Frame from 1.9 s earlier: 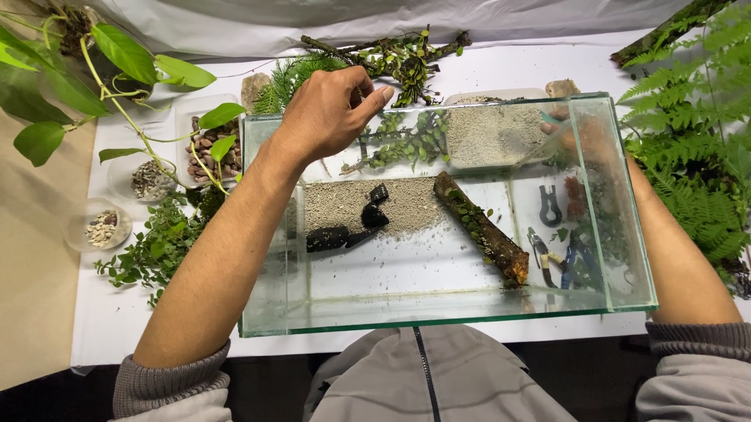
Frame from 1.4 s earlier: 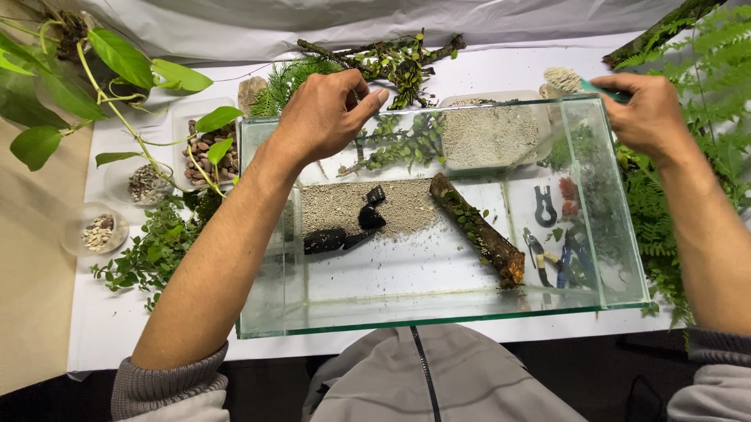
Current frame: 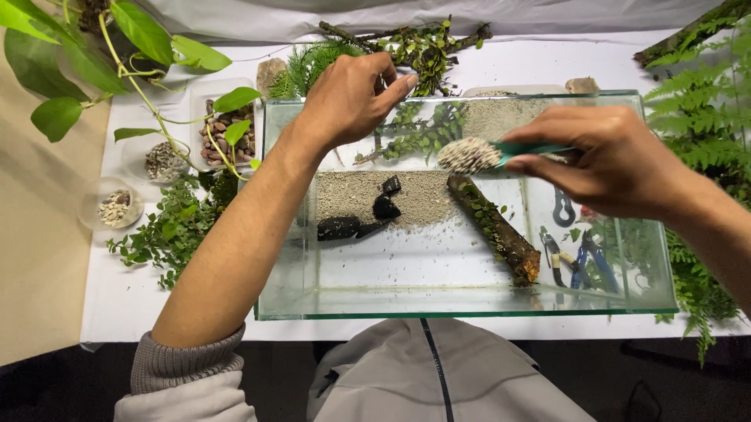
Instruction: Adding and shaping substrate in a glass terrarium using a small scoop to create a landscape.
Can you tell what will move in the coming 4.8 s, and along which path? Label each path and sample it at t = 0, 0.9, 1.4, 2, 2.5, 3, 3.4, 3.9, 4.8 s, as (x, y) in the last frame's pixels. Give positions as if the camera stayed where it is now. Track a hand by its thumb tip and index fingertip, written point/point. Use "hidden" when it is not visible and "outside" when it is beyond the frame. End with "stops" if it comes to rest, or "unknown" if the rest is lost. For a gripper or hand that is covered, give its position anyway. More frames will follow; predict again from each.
small teal plastic scoop: (499, 152) (393, 212) (364, 231) (356, 235) (359, 250) (345, 253) (344, 247) (339, 236) (710, 52)
right hand: (515, 173)/(503, 146) (400, 224)/(395, 209) (378, 233)/(379, 228) (368, 236)/(373, 228) (369, 251)/(386, 244) (365, 242)/(370, 246) (369, 232)/(373, 241) (362, 215)/(371, 231) (682, 101)/(669, 82)

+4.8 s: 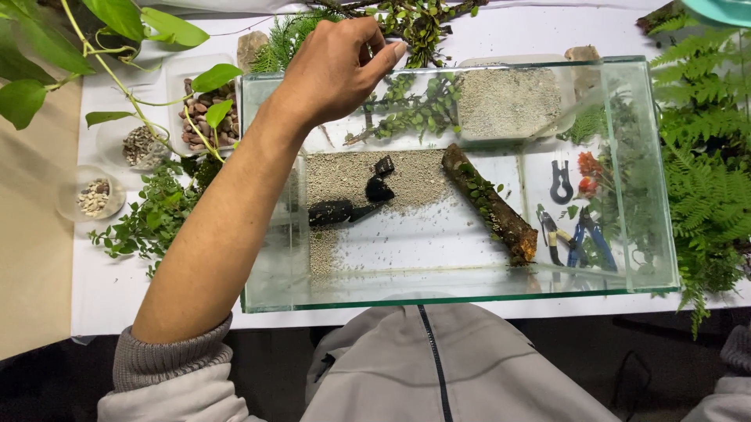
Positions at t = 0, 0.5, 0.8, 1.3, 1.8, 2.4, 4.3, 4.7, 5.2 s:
small teal plastic scoop: (722, 11) (608, 67) (563, 92) (529, 105) (526, 106) (543, 99) (633, 8) (476, 131) (387, 211)
right hand: (689, 65)/(676, 45) (640, 82)/(635, 74) (583, 98)/(573, 91) (543, 103)/(537, 103) (530, 104)/(534, 108) (549, 95)/(552, 104) (641, 32)/outside (501, 159)/(489, 119) (401, 218)/(401, 208)

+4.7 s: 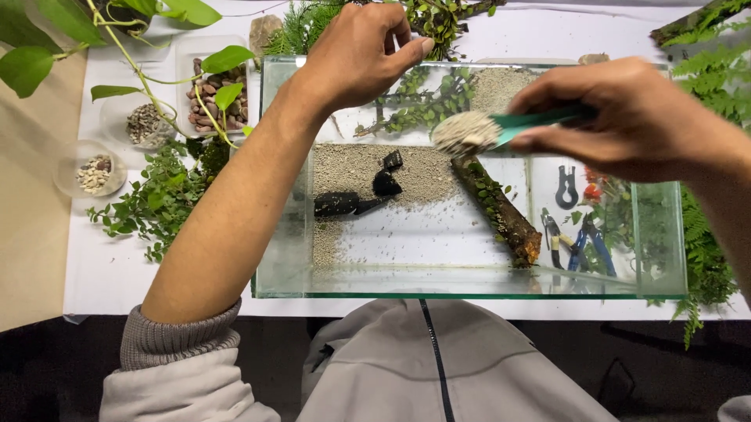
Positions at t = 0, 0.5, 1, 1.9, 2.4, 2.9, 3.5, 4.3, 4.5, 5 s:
small teal plastic scoop: (498, 128) (399, 204) (384, 217) (382, 214) (381, 219) (384, 208) (392, 225) (399, 225) (417, 181) (520, 132)
left hand: (429, 46)/(408, 58) (421, 45)/(402, 55) (359, 98)/(344, 94) (354, 90)/(341, 91) (354, 91)/(341, 89) (355, 90)/(340, 92) (353, 89)/(340, 91) (352, 92)/(339, 92) (351, 93)/(341, 90) (349, 88)/(339, 82)
right hand: (521, 157)/(512, 117) (413, 212)/(413, 202) (397, 226)/(399, 209) (391, 216)/(410, 207) (390, 225)/(406, 216) (394, 210)/(414, 206) (404, 218)/(421, 220) (416, 206)/(437, 221) (431, 184)/(443, 191) (703, 80)/(702, 76)

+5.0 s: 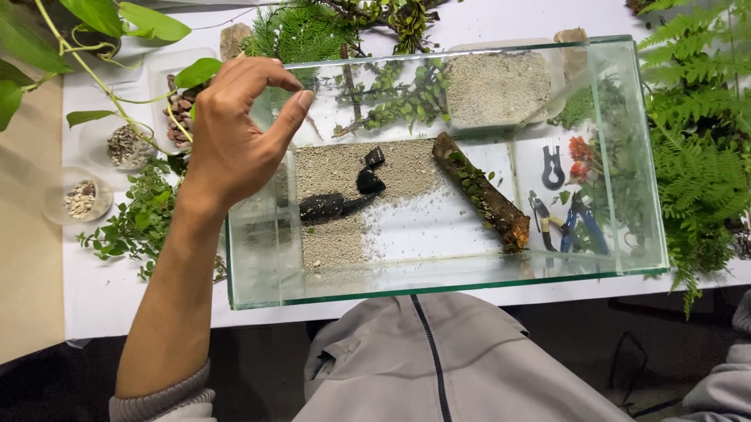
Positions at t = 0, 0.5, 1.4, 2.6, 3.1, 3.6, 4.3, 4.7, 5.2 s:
small teal plastic scoop: (496, 119) (561, 81) (549, 75) hidden (548, 93) (421, 204) (391, 238) (376, 228) (400, 210)
right hand: (676, 47)/(675, 44) (578, 85)/(580, 77) (549, 81)/(557, 70) unknown

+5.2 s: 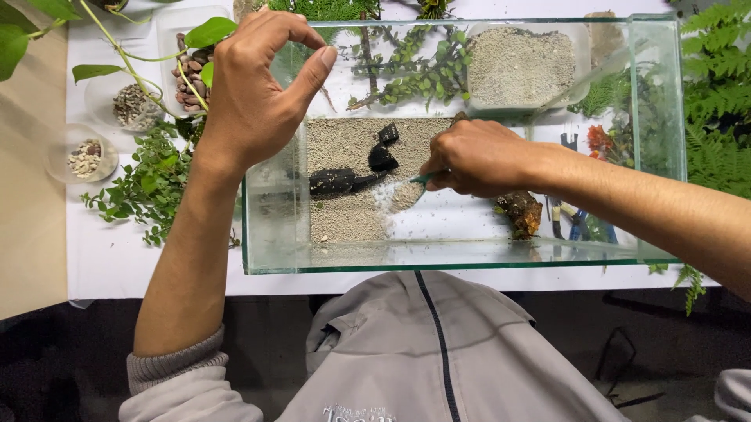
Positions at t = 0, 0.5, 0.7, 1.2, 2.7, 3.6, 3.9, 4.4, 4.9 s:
small teal plastic scoop: (414, 186) (424, 170) (423, 189) (417, 213) outside (570, 36) (551, 55) (545, 59) (589, 42)
right hand: (430, 189)/(421, 179) (437, 174)/(431, 166) (436, 191)/(429, 179) (425, 210)/(439, 203) outside (589, 27)/(577, 55) (557, 62)/(554, 54) (548, 67)/(554, 59) (592, 48)/(597, 40)

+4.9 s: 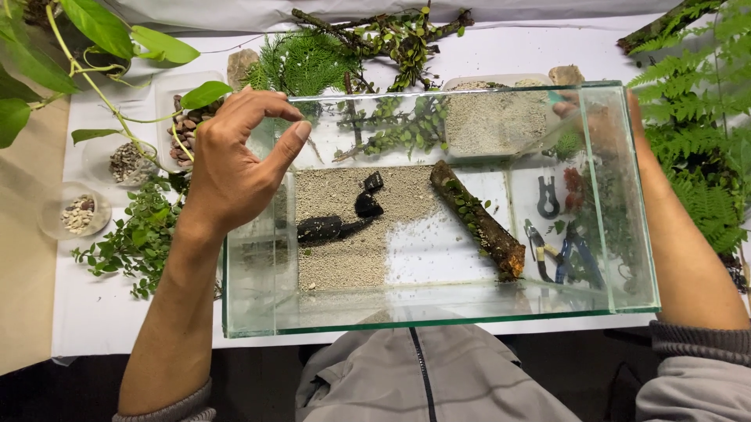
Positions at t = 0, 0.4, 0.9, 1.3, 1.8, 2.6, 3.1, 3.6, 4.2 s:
small teal plastic scoop: (554, 98) (574, 75) (640, 27) (621, 37) (473, 197) (440, 248) (441, 244) (449, 232) (446, 221)
right hand: (557, 104)/(561, 96) (585, 95)/(589, 81) (650, 38)/(655, 24) (633, 48)/(631, 26) (503, 212)/(481, 189) (461, 256)/(440, 233) (462, 253)/(444, 230) (474, 240)/(455, 217) (474, 226)/(452, 205)

